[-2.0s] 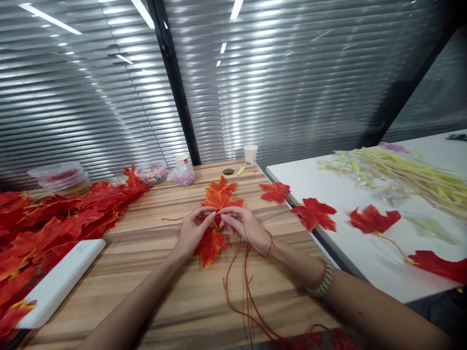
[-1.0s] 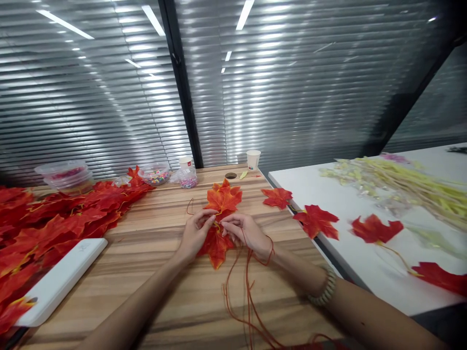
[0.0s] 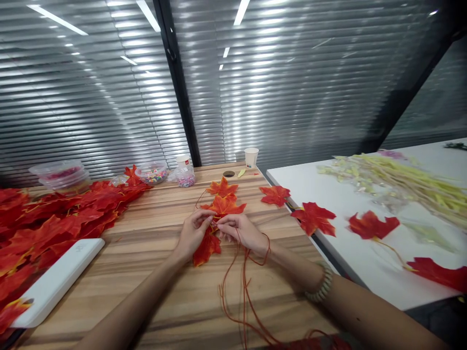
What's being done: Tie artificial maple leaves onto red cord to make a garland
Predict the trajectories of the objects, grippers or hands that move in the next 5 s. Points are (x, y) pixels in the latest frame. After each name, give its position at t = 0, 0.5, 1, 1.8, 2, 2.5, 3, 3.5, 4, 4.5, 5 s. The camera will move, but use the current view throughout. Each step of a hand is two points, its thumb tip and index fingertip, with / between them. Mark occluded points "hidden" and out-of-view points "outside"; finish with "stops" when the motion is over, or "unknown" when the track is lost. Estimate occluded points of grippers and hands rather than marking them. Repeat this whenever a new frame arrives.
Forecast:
left hand: (213, 218)/(215, 215) (214, 218)/(216, 215) (216, 220)/(218, 218) (217, 222)/(220, 221) (217, 222)/(221, 222) (218, 223)/(222, 223) (218, 221)/(219, 218) (216, 218)/(210, 210) (218, 222)/(214, 215) stops
right hand: (216, 226)/(216, 229) (216, 228)/(214, 230) (215, 229)/(215, 233) (214, 233)/(217, 237) (215, 234)/(217, 238) (216, 235)/(216, 239) (216, 233)/(217, 240) (217, 227)/(216, 234) (216, 226)/(217, 235) (214, 226)/(218, 240) (217, 225)/(218, 234)

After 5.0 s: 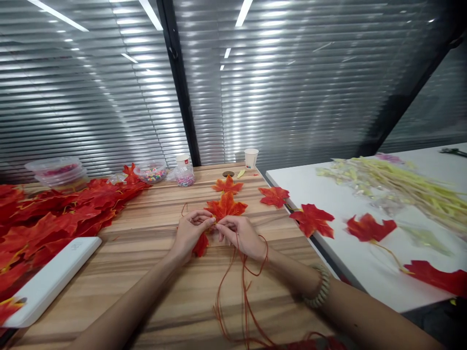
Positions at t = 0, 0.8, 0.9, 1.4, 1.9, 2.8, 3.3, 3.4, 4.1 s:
red cord: (244, 267) (243, 267) (243, 267) (243, 268) (243, 273) (244, 275) stops
left hand: (216, 219)/(212, 217) (216, 217)/(211, 218) (216, 218)/(211, 218) (217, 219)/(214, 219) (219, 224)/(218, 224) (220, 224)/(219, 225) (220, 227)/(222, 228) (220, 227)/(221, 228) (219, 222)/(217, 221)
right hand: (216, 225)/(217, 234) (214, 226)/(217, 240) (214, 227)/(217, 242) (215, 229)/(218, 242) (215, 235)/(218, 246) (214, 234)/(218, 247) (216, 238)/(218, 248) stops

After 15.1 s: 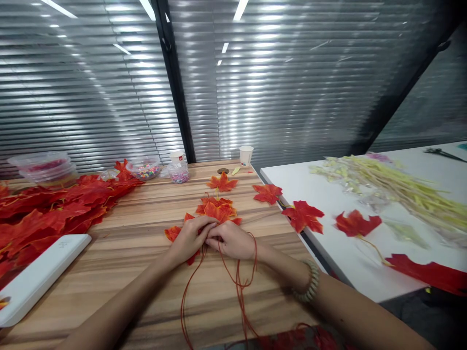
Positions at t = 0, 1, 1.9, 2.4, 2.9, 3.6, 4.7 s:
orange-red maple leaf sprig: (211, 213) (212, 213) (212, 214) (211, 214) (210, 213) (207, 223) (207, 217)
red cord: (238, 280) (238, 281) (238, 282) (238, 282) (238, 280) (236, 270) (237, 263)
left hand: (211, 227)/(219, 227) (214, 226)/(220, 227) (212, 228)/(221, 229) (211, 230)/(222, 228) (212, 222)/(216, 220) (209, 216)/(208, 207) (210, 220)/(209, 213)
right hand: (208, 241)/(207, 245) (207, 241)/(207, 245) (208, 242)/(207, 247) (208, 242)/(207, 246) (207, 239)/(208, 245) (211, 224)/(209, 231) (211, 221)/(207, 228)

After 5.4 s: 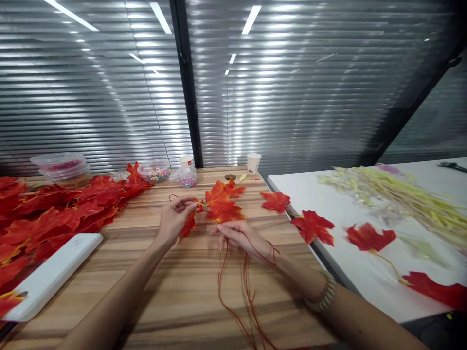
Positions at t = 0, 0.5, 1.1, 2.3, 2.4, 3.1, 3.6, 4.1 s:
orange-red maple leaf sprig: (203, 206) (203, 209) (159, 193) (159, 231) stops
red cord: (226, 253) (225, 248) (215, 255) (221, 250) (221, 247) (226, 238) (225, 240) (226, 248)
orange-red maple leaf sprig: (229, 199) (229, 199) (229, 199) (229, 199) (229, 199) (234, 196) (206, 181) (208, 215)
left hand: (199, 203)/(197, 199) (204, 210)/(199, 206) (160, 191)/(157, 189) (196, 207)/(195, 214) (193, 206)/(193, 213) (231, 192)/(227, 195) (200, 182)/(196, 184) (210, 220)/(211, 222)
right hand: (218, 226)/(209, 235) (218, 225)/(218, 241) (213, 252)/(215, 258) (217, 234)/(218, 231) (219, 230)/(220, 231) (221, 221)/(222, 229) (223, 220)/(221, 226) (221, 225)/(217, 228)

